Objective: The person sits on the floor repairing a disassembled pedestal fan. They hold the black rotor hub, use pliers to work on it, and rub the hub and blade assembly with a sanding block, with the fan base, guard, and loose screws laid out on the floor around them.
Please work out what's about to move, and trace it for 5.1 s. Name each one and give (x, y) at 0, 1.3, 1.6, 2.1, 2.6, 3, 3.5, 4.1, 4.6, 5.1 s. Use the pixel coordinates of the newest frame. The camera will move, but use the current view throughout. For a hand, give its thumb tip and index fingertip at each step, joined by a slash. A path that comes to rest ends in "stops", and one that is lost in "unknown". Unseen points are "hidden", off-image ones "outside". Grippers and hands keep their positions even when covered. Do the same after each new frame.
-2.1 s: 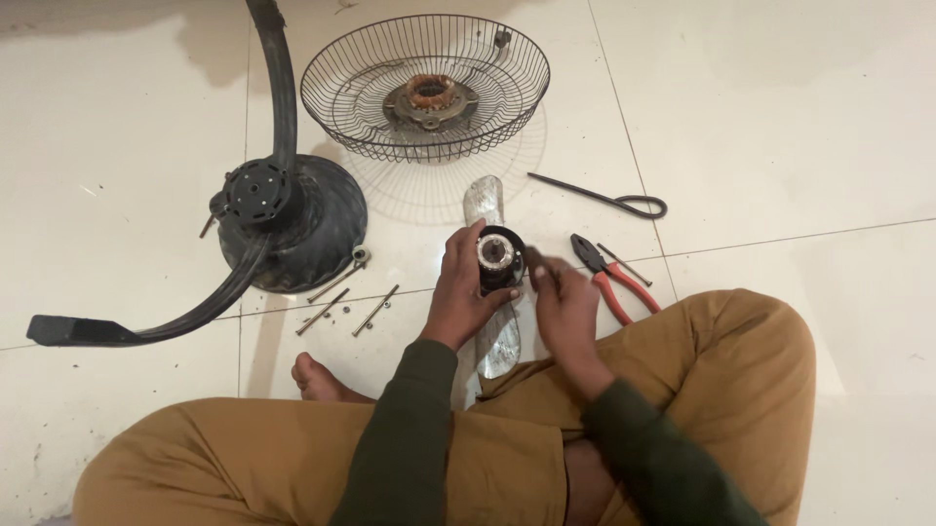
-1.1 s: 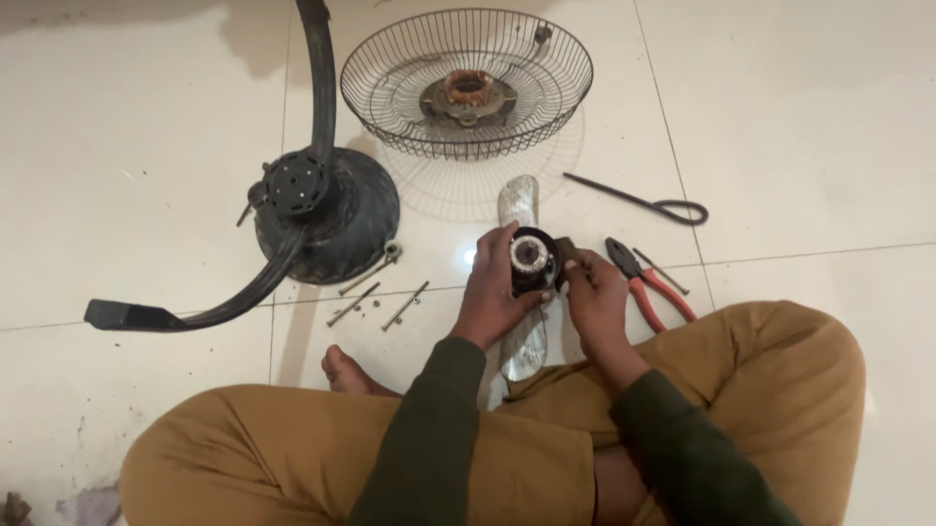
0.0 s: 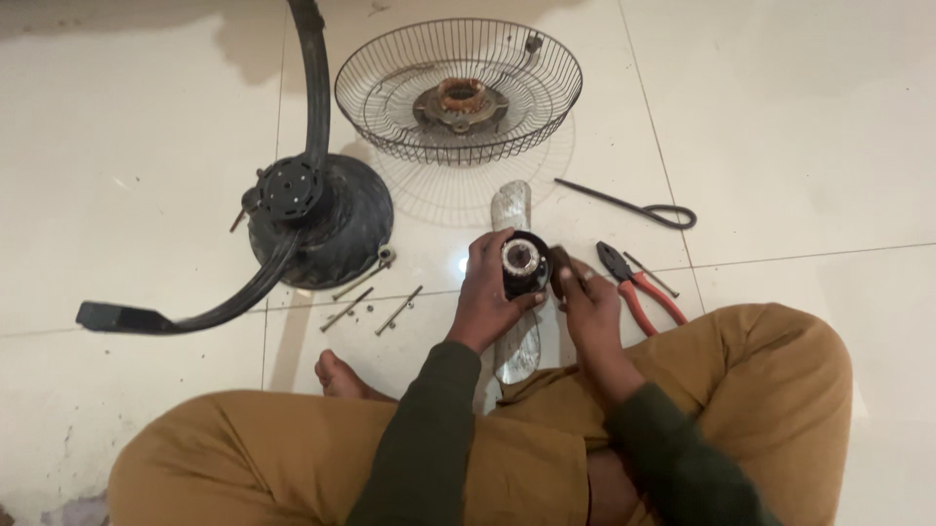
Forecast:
brown piece of sandpaper: (559, 264) (581, 250) (574, 253) (568, 259) (561, 269) (558, 284) (561, 269) (559, 272) stops
right hand: (566, 271)/(558, 258) (604, 251)/(585, 246) (588, 250)/(578, 244) (568, 265)/(560, 257) (563, 281)/(560, 274) (558, 287)/(555, 282) (562, 287)/(561, 283) (565, 294)/(559, 293) (559, 288)/(554, 275) (560, 292)/(558, 274)

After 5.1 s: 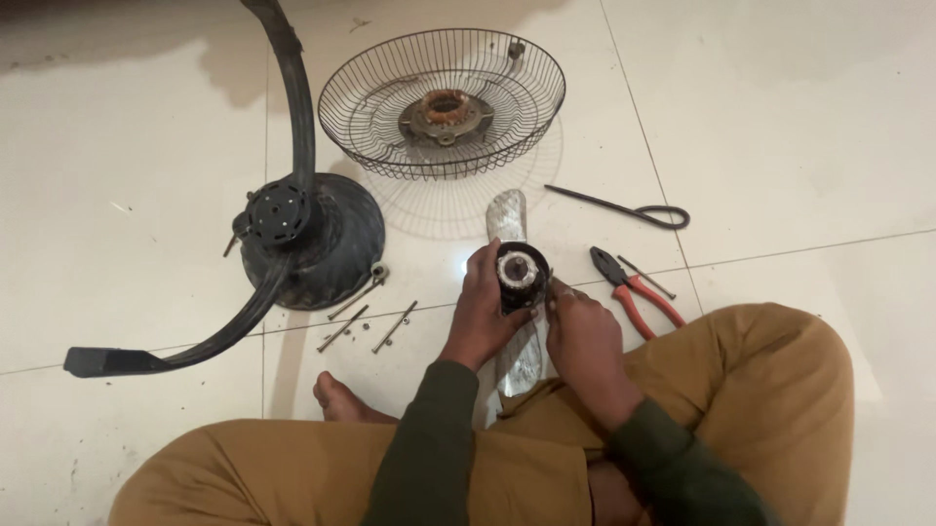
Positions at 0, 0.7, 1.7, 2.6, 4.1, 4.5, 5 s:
brown piece of sandpaper: (554, 286) (558, 273) (557, 265) (561, 272) (564, 267) (564, 265) (564, 274)
right hand: (554, 300)/(551, 282) (561, 288)/(551, 271) (560, 285)/(555, 282) (570, 289)/(557, 267) (574, 288)/(560, 263) (575, 285)/(558, 260) (571, 287)/(559, 274)

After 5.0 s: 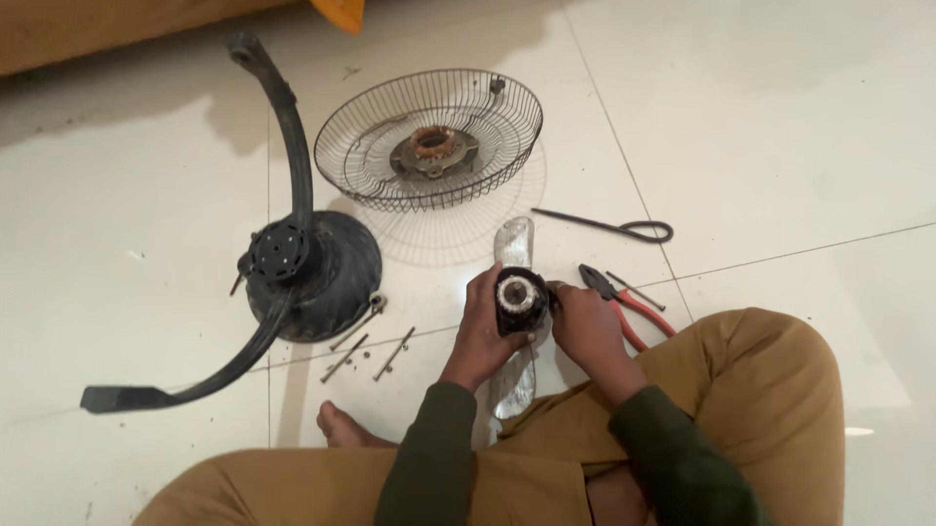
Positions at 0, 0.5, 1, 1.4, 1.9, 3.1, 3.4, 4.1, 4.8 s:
brown piece of sandpaper: (553, 291) (551, 276) (550, 282) (548, 279) (553, 266) (550, 291) (554, 297) (552, 304) (542, 290)
left hand: (532, 342)/(496, 262) (532, 343)/(499, 264) (530, 343)/(497, 263) (531, 342)/(495, 263) (532, 341)/(497, 262) (531, 341)/(497, 264) (530, 343)/(497, 264) (540, 339)/(494, 261) (522, 345)/(475, 275)
right hand: (560, 304)/(548, 291) (571, 286)/(556, 268) (560, 298)/(550, 285) (559, 295)/(549, 280) (571, 284)/(560, 267) (565, 301)/(557, 296) (563, 311)/(556, 298) (557, 314)/(556, 310) (553, 310)/(552, 301)

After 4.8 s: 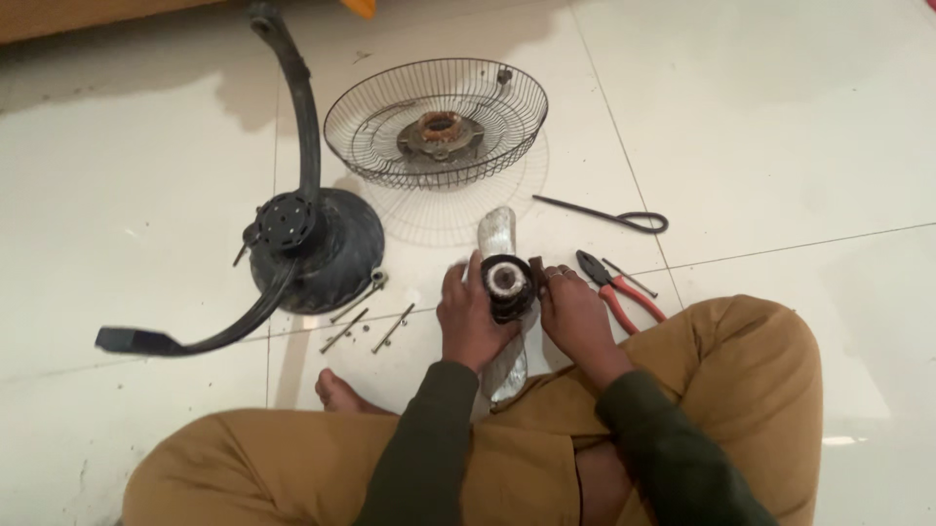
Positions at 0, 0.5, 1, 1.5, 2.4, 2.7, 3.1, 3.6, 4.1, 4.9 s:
brown piece of sandpaper: (538, 272) (535, 277) (535, 290) (530, 291) (526, 284) (524, 275) (525, 281) (525, 275) stops
left hand: (516, 324)/(474, 253) (518, 327)/(491, 249) (512, 330)/(483, 258) (514, 328)/(477, 264) (517, 326)/(471, 253) (518, 333)/(477, 244) (519, 322)/(470, 247) (513, 339)/(472, 265) (513, 338)/(469, 284) (512, 321)/(464, 260)
right hand: (548, 292)/(548, 284) (543, 295)/(544, 287) (535, 299)/(541, 296) (535, 305)/(538, 305) (528, 301)/(533, 298) (535, 298)/(535, 291) (534, 299)/(531, 292) (533, 296)/(533, 288) (531, 293)/(528, 283) (533, 299)/(535, 291)

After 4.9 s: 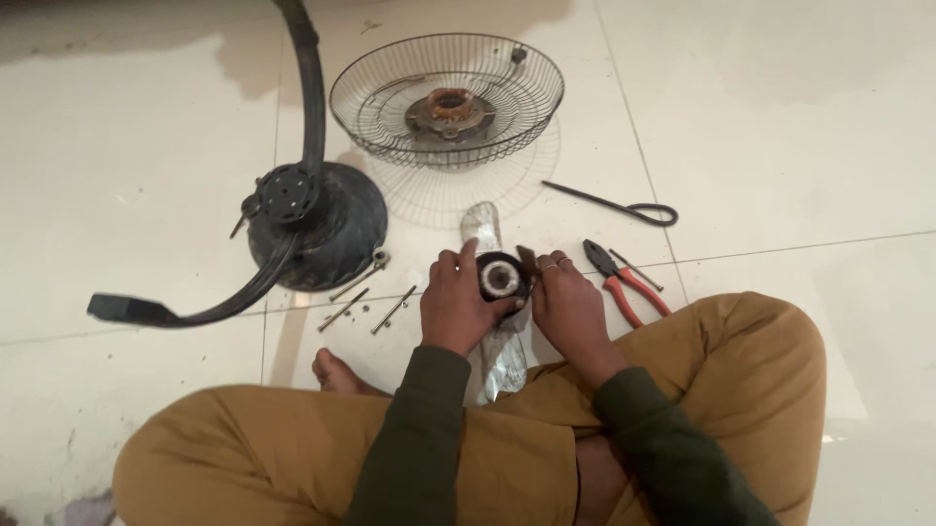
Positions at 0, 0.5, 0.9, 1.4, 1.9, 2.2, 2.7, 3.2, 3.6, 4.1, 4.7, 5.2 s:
black rotor hub with silver fan blade: (502, 281) (498, 283) (501, 281) (502, 289) (499, 298) (499, 303) (503, 309) (503, 303) (502, 312) (507, 299) stops
brown piece of sandpaper: (528, 262) (529, 266) (531, 290) (532, 309) (532, 326) (536, 321) (542, 322) (532, 285) (536, 299) (534, 278) (535, 297) (533, 285)
left hand: (517, 309)/(470, 244) (505, 334)/(474, 251) (520, 323)/(477, 246) (523, 326)/(466, 249) (532, 325)/(453, 253) (529, 332)/(454, 250) (531, 340)/(471, 251) (533, 337)/(466, 247) (563, 321)/(485, 230) (539, 324)/(503, 237) stops
right hand: (539, 287)/(541, 279) (537, 289)/(539, 280) (525, 298)/(530, 288) (520, 320)/(522, 308) (513, 334)/(519, 323) (517, 335)/(515, 318) (514, 328)/(522, 316) (526, 288)/(528, 271) (518, 298)/(520, 284) (531, 279)/(536, 261) (526, 292)/(533, 275) (531, 294)/(536, 267)

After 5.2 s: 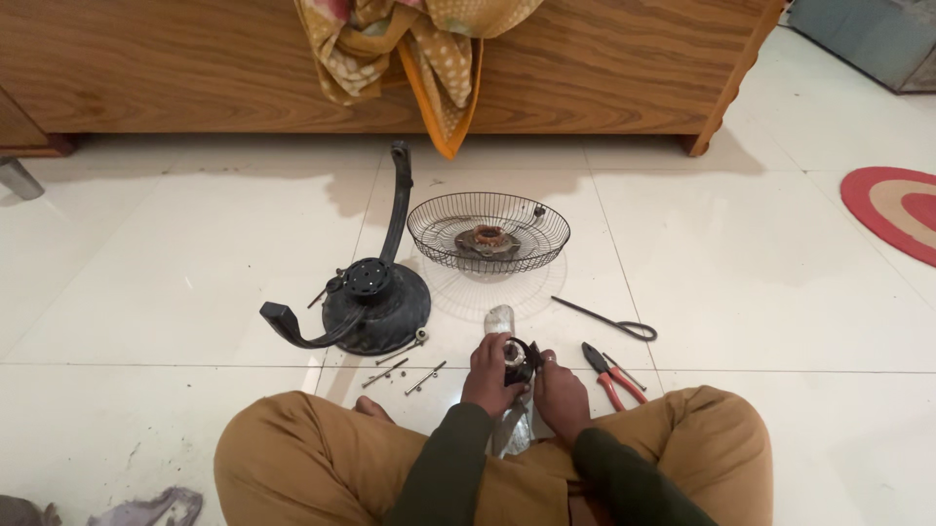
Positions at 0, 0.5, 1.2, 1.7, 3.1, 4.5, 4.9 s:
left hand: (537, 387)/(516, 316) (538, 390)/(516, 315) (535, 388)/(500, 310) (536, 381)/(489, 313) (530, 388)/(486, 313) (526, 380)/(482, 314) (519, 387)/(478, 320)

